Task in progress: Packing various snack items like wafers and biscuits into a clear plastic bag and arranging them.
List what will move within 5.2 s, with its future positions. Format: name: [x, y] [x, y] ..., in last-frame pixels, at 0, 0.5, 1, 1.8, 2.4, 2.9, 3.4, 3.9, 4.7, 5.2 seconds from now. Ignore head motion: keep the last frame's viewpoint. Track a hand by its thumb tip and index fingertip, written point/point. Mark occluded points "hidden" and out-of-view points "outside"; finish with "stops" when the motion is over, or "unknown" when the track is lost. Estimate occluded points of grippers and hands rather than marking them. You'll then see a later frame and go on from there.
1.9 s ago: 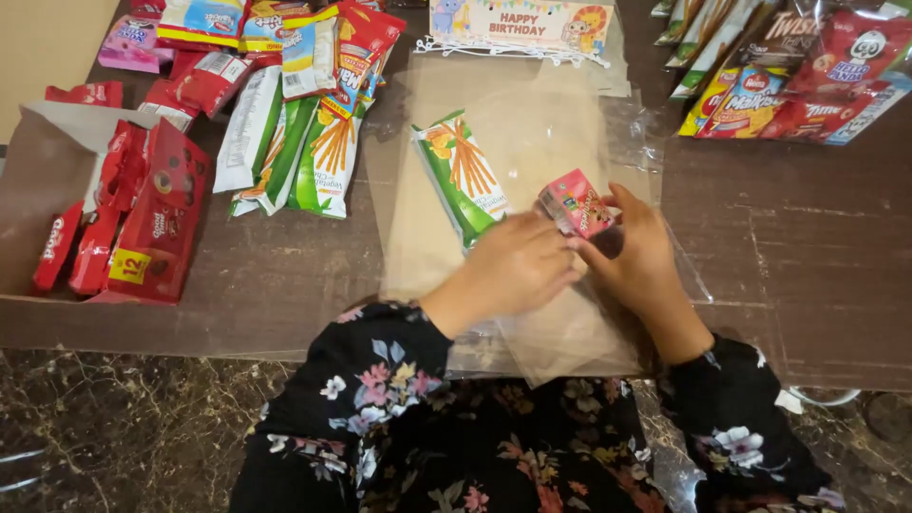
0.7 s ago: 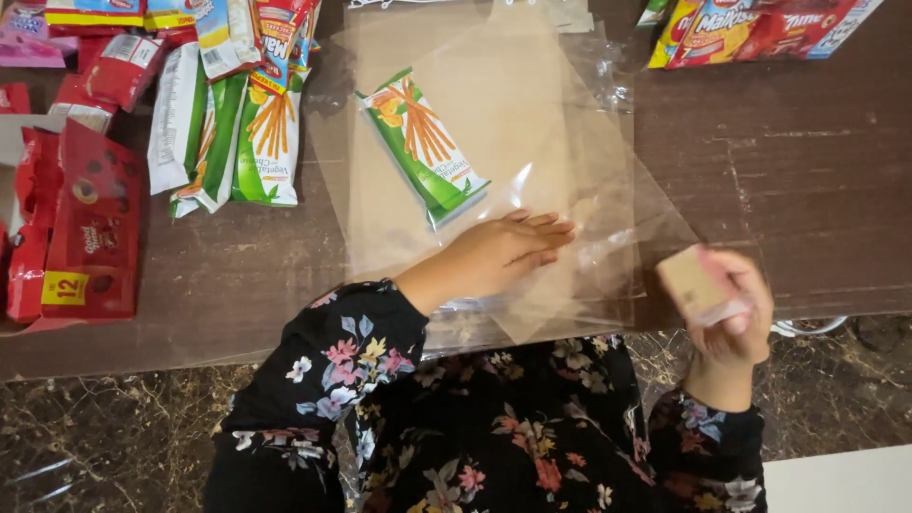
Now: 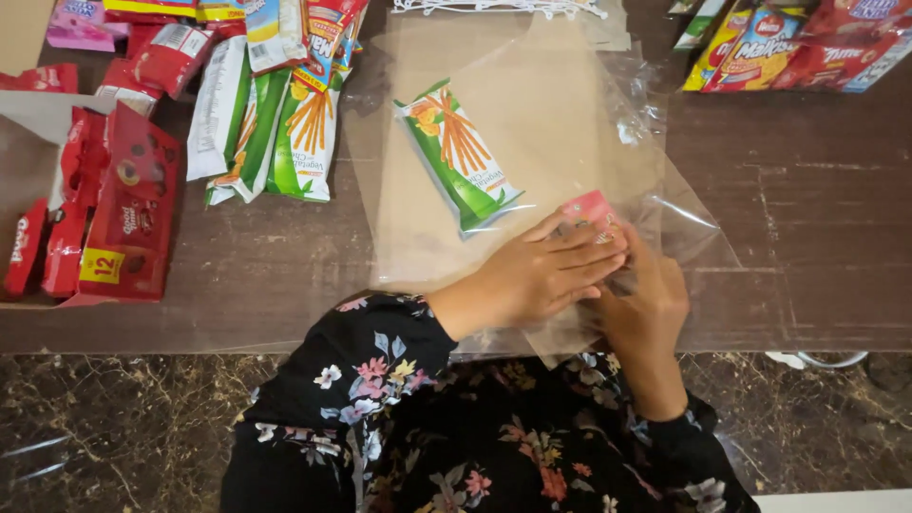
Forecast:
small pink snack box: [590, 219] [565, 191] [531, 148] [504, 127] [493, 114] [494, 114] [481, 111] [474, 99] stops
clear plastic bag: [553, 207] [545, 198] [549, 195] [549, 198] [551, 200] [548, 192] [544, 191] [541, 186] [550, 187] [553, 188]
left hand: [604, 295]/[626, 261] [608, 290]/[627, 258] [611, 291]/[631, 258] [612, 288]/[637, 256] [613, 290]/[636, 253] [585, 363]/[660, 329] [610, 372]/[656, 329] [604, 379]/[649, 346] [504, 152]/[465, 99] [479, 132]/[479, 106]
right hand: [585, 260]/[625, 225] [581, 225]/[592, 188] [562, 166]/[559, 134] [522, 164]/[525, 129] [535, 190]/[531, 128] [529, 192]/[528, 155] [506, 179]/[497, 145] [512, 140]/[495, 128] [508, 144]/[492, 127] [512, 149]/[488, 146]

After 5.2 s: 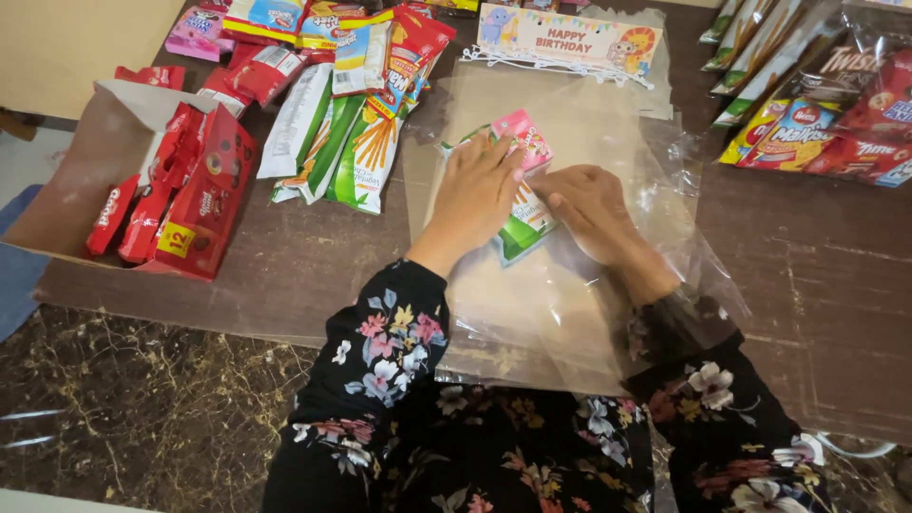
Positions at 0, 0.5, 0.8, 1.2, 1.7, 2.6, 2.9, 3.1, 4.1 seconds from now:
left hand: [521, 172]/[523, 150] [524, 180]/[526, 147] [525, 185]/[527, 146] [511, 179]/[527, 146] [515, 178]/[527, 146] [520, 177]/[509, 136] [522, 180]/[517, 139] [524, 183]/[527, 144] [519, 183]/[527, 145]
right hand: [549, 192]/[526, 186] [523, 241]/[519, 203] [519, 256]/[525, 185] [529, 255]/[524, 208] [524, 255]/[520, 203] [535, 228]/[530, 184] [532, 227]/[527, 190] [529, 228]/[526, 188] [527, 248]/[536, 213]

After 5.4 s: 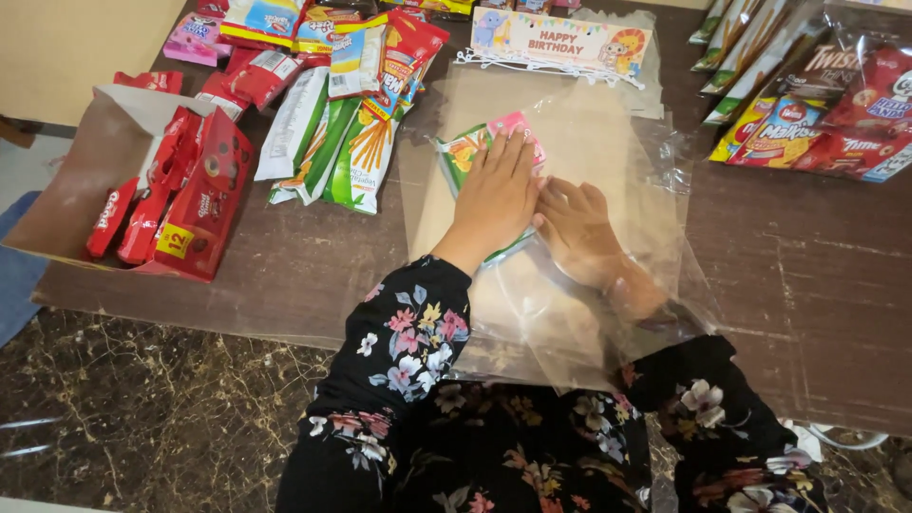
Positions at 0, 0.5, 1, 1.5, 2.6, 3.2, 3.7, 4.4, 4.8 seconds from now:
brown Nabati wafer packet: hidden hidden hidden hidden hidden [568, 140] [580, 180] [578, 193] [574, 198]
clear plastic bag: [573, 235] [570, 235] [570, 233] [574, 227] [609, 189] [589, 249] stops
left hand: [541, 179]/[531, 143] [549, 183]/[546, 150] [558, 191]/[546, 149] [554, 153]/[539, 124] outside [542, 134]/[534, 96] [557, 167]/[551, 130] [584, 180]/[574, 168] [568, 179]/[551, 169]
right hand: [535, 217]/[526, 197] [535, 219]/[533, 193] [527, 257]/[534, 202] [604, 363]/[608, 316] [629, 340]/[625, 325] [858, 378]/[839, 420] [620, 169]/[619, 141] [581, 185]/[590, 171] [583, 183]/[588, 178]

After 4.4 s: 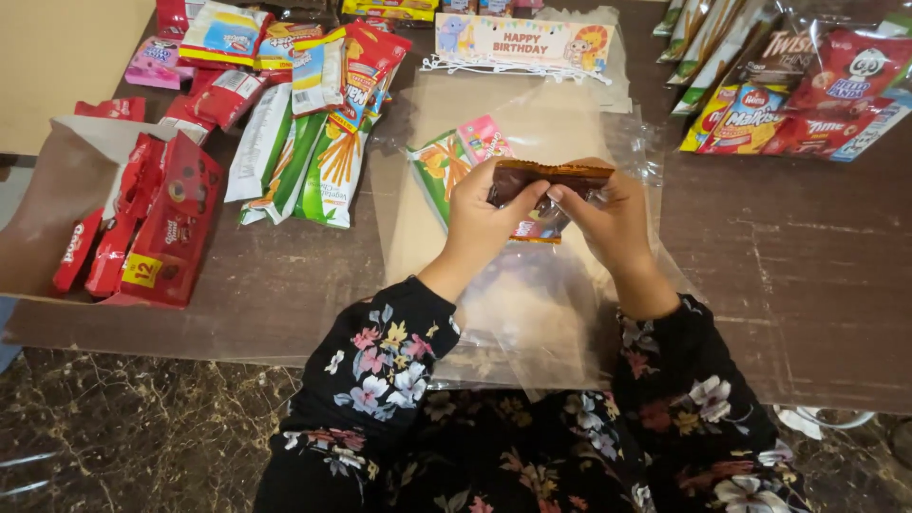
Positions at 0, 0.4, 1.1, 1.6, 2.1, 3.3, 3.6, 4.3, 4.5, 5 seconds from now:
brown Nabati wafer packet: [544, 197] [541, 201] [548, 206] [540, 204] [538, 207] [537, 182] [535, 184] [532, 194] [543, 204] [553, 239]
left hand: [549, 183]/[537, 172] [533, 184]/[516, 174] [547, 199]/[533, 177] [531, 183]/[524, 175] [505, 167]/[526, 154] [524, 196]/[533, 154] [517, 204]/[524, 145] [521, 199]/[520, 166] [530, 198]/[516, 171] [536, 228]/[534, 207]
right hand: [548, 188]/[556, 173] [549, 186]/[555, 180] [546, 195]/[561, 188] [555, 188]/[572, 183] [560, 175]/[564, 169] [566, 187]/[570, 152] [547, 200]/[561, 140] [549, 202]/[564, 166] [564, 179]/[571, 170] [561, 191]/[558, 175]

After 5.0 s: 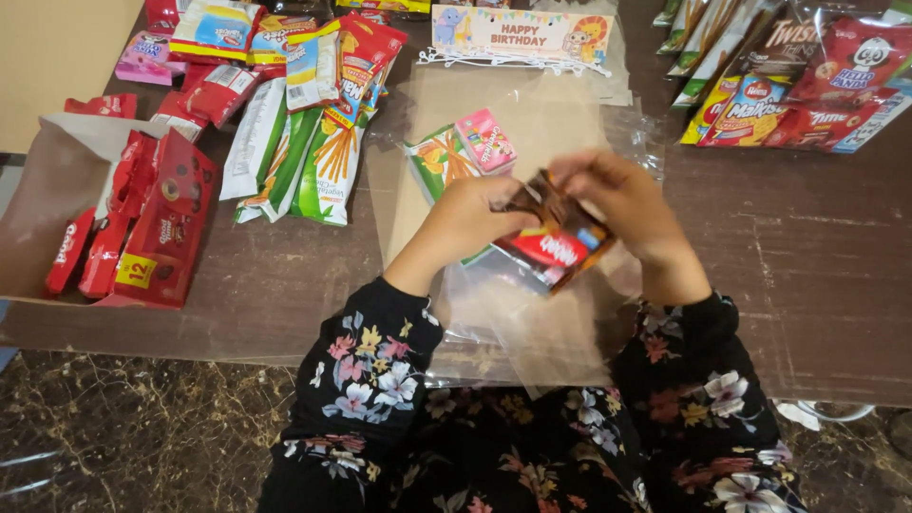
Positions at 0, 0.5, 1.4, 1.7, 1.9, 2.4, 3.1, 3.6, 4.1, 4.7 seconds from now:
brown Nabati wafer packet: [553, 235] [543, 136] [719, 134] [740, 260] [748, 313] [684, 388] [660, 302] [638, 270] [619, 276] [597, 244]
clear plastic bag: [546, 254] [546, 254] [546, 254] [546, 246] [546, 242] [554, 233] [561, 232] [557, 234] stops
left hand: [535, 224]/[533, 203] [517, 161]/[496, 131] [588, 255]/[591, 209] [594, 329]/[617, 280] [591, 306]/[614, 291] [600, 288]/[619, 269] [613, 282]/[634, 254] [620, 296]/[639, 269] [588, 237]/[612, 202] [633, 324]/[645, 288]
right hand: [561, 186]/[558, 170] [551, 176]/[547, 152] [717, 156]/[708, 138] [747, 278]/[757, 239] [761, 329]/[800, 291] [702, 401]/[692, 376] [638, 368]/[657, 293] [592, 308]/[618, 269] [577, 313]/[617, 283] [567, 278]/[580, 243]

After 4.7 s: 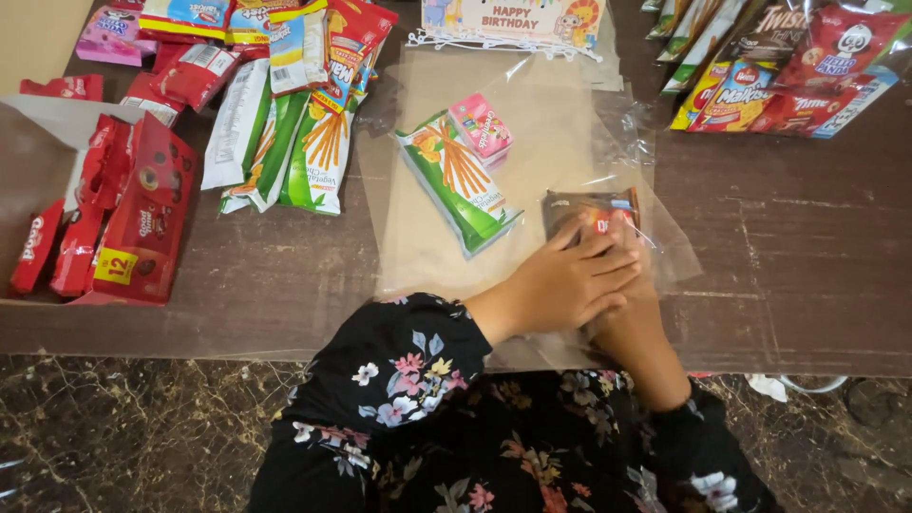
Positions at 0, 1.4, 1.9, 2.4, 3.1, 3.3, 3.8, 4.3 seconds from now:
brown Nabati wafer packet: [593, 228] [554, 143] [544, 123] [536, 108] [534, 99] stops
left hand: [631, 306]/[641, 270] [645, 310]/[663, 282] [644, 310]/[663, 285] [647, 312]/[665, 286] [531, 163]/[543, 92] [488, 101]/[497, 75] [507, 120]/[512, 90] [517, 132]/[517, 103]
right hand: [563, 262]/[576, 227] [545, 202]/[559, 145] [523, 204]/[548, 147] [520, 180]/[540, 133] [513, 169]/[524, 122] [512, 183]/[513, 126] [513, 166]/[506, 123] [512, 164]/[518, 120]

